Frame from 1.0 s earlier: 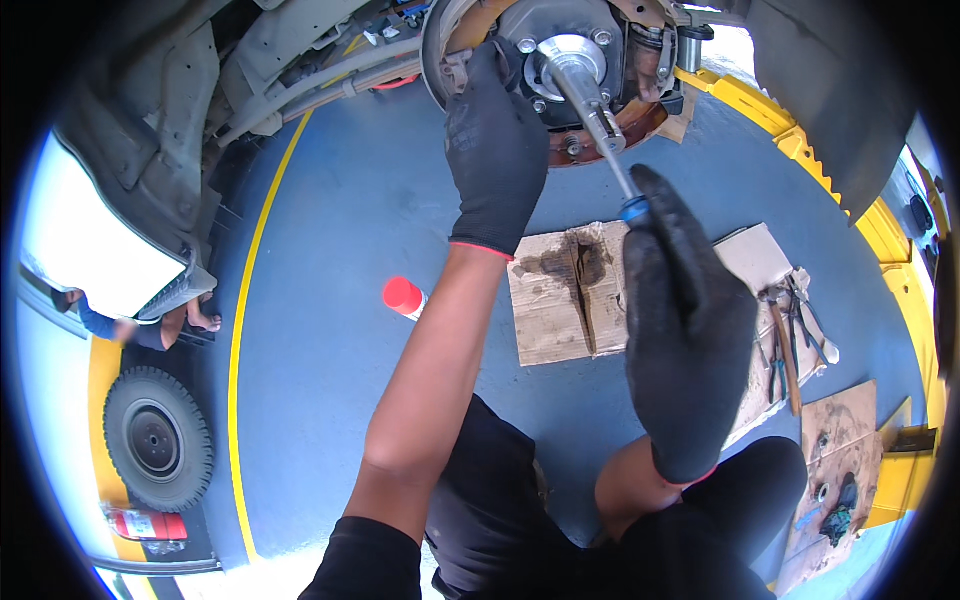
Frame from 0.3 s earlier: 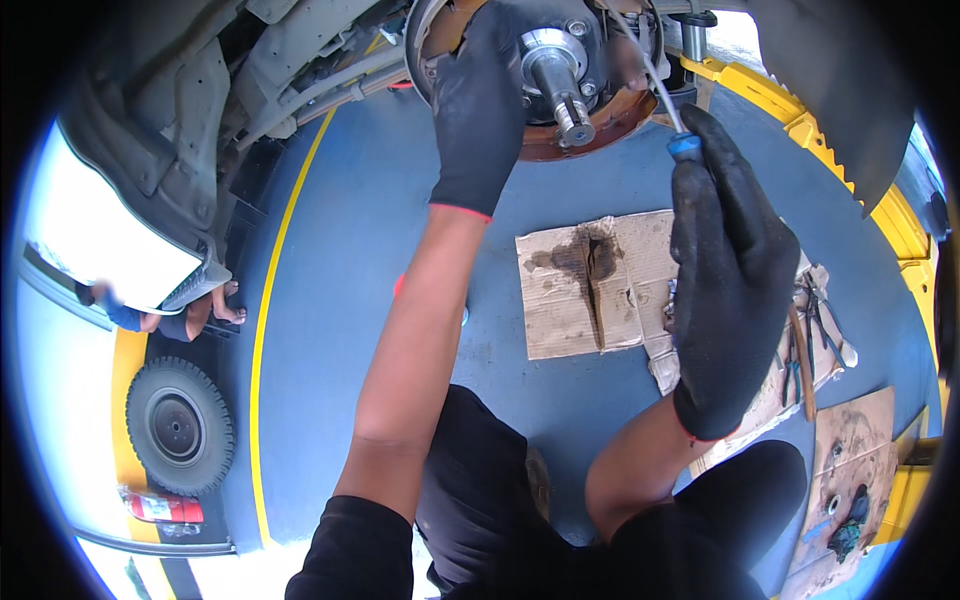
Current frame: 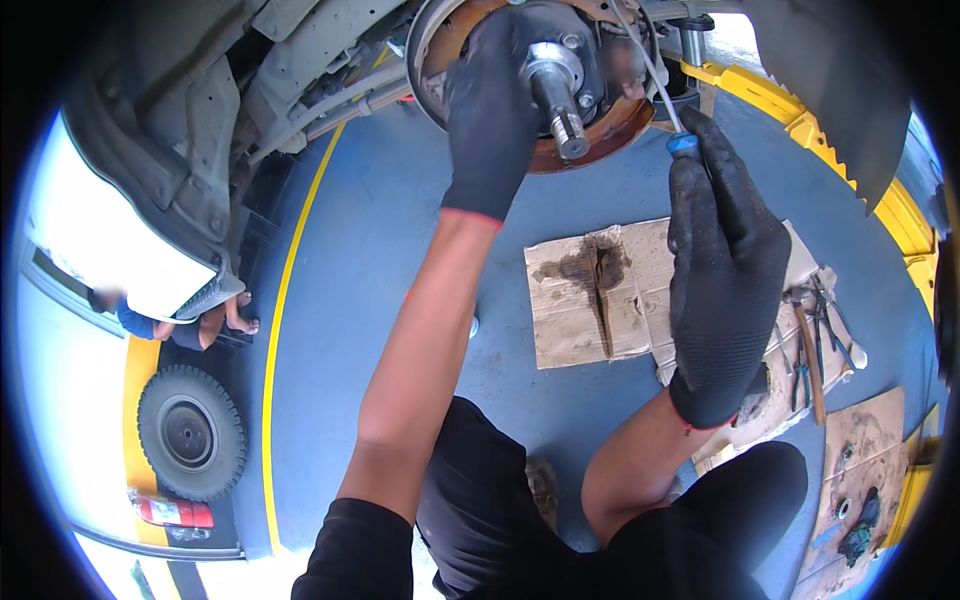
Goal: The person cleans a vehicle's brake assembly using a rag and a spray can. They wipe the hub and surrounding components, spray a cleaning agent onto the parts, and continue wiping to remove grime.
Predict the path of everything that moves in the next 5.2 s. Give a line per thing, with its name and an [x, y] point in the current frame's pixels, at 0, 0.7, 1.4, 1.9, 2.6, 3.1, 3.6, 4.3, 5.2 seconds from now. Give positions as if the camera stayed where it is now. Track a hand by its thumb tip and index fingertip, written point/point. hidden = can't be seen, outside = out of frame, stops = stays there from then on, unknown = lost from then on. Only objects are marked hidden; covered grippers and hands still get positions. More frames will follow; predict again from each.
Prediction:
blue-handled screwdriver: [681, 139] [731, 133] [769, 152] [721, 153] [634, 167] [629, 157] [606, 165] [615, 178] [629, 146]
dirty purple-grey rag: hidden hidden hidden [529, 85] [612, 114] [610, 104] [613, 106] [618, 114] [613, 114]
left hand: [526, 64]/[509, 14] [498, 82]/[533, 45] [529, 55]/[574, 26] [519, 43]/[524, 15] [564, 31]/[570, 20] [531, 158]/[534, 162] [573, 172]/[563, 160] [572, 167]/[564, 162] [594, 178]/[582, 144]
right hand: [683, 164]/[683, 128] [735, 159]/[732, 131] [768, 169]/[765, 146] [728, 178]/[726, 147] [635, 178]/[629, 161] [627, 176]/[630, 154] [602, 186]/[614, 161] [614, 189]/[629, 166] [629, 166]/[633, 145]

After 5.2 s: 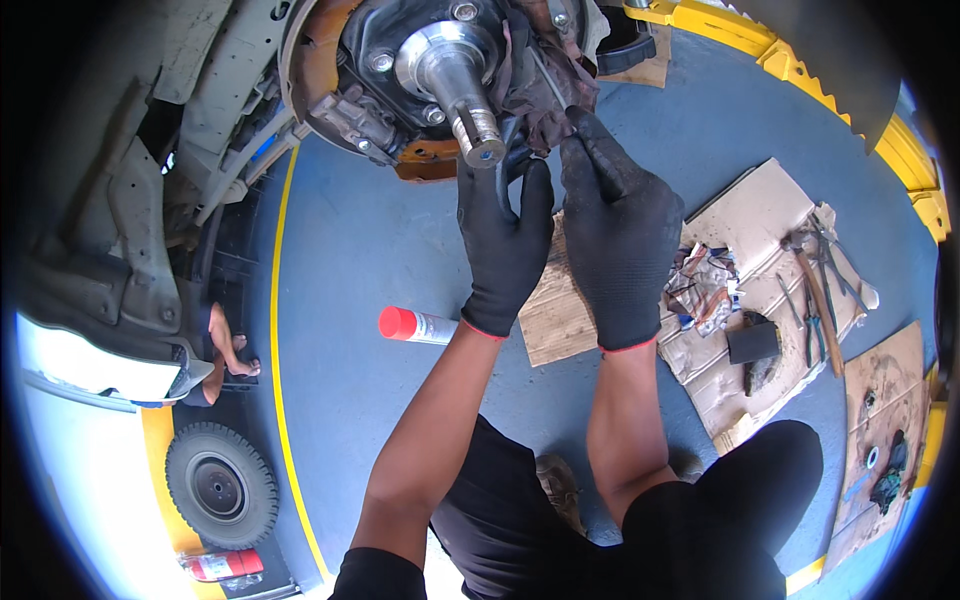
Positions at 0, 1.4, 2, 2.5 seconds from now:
blue-handled screwdriver: [570, 123] [575, 177] [574, 198] [570, 186]
dirty purple-grey rag: [543, 87] [546, 138] [545, 159] [537, 166]
left hand: [538, 168]/[515, 131] [502, 167]/[496, 157] [490, 160]/[486, 145] [482, 150]/[483, 137]
right hand: [574, 150]/[576, 120] [579, 203]/[576, 180] [583, 213]/[589, 189] [575, 189]/[580, 167]

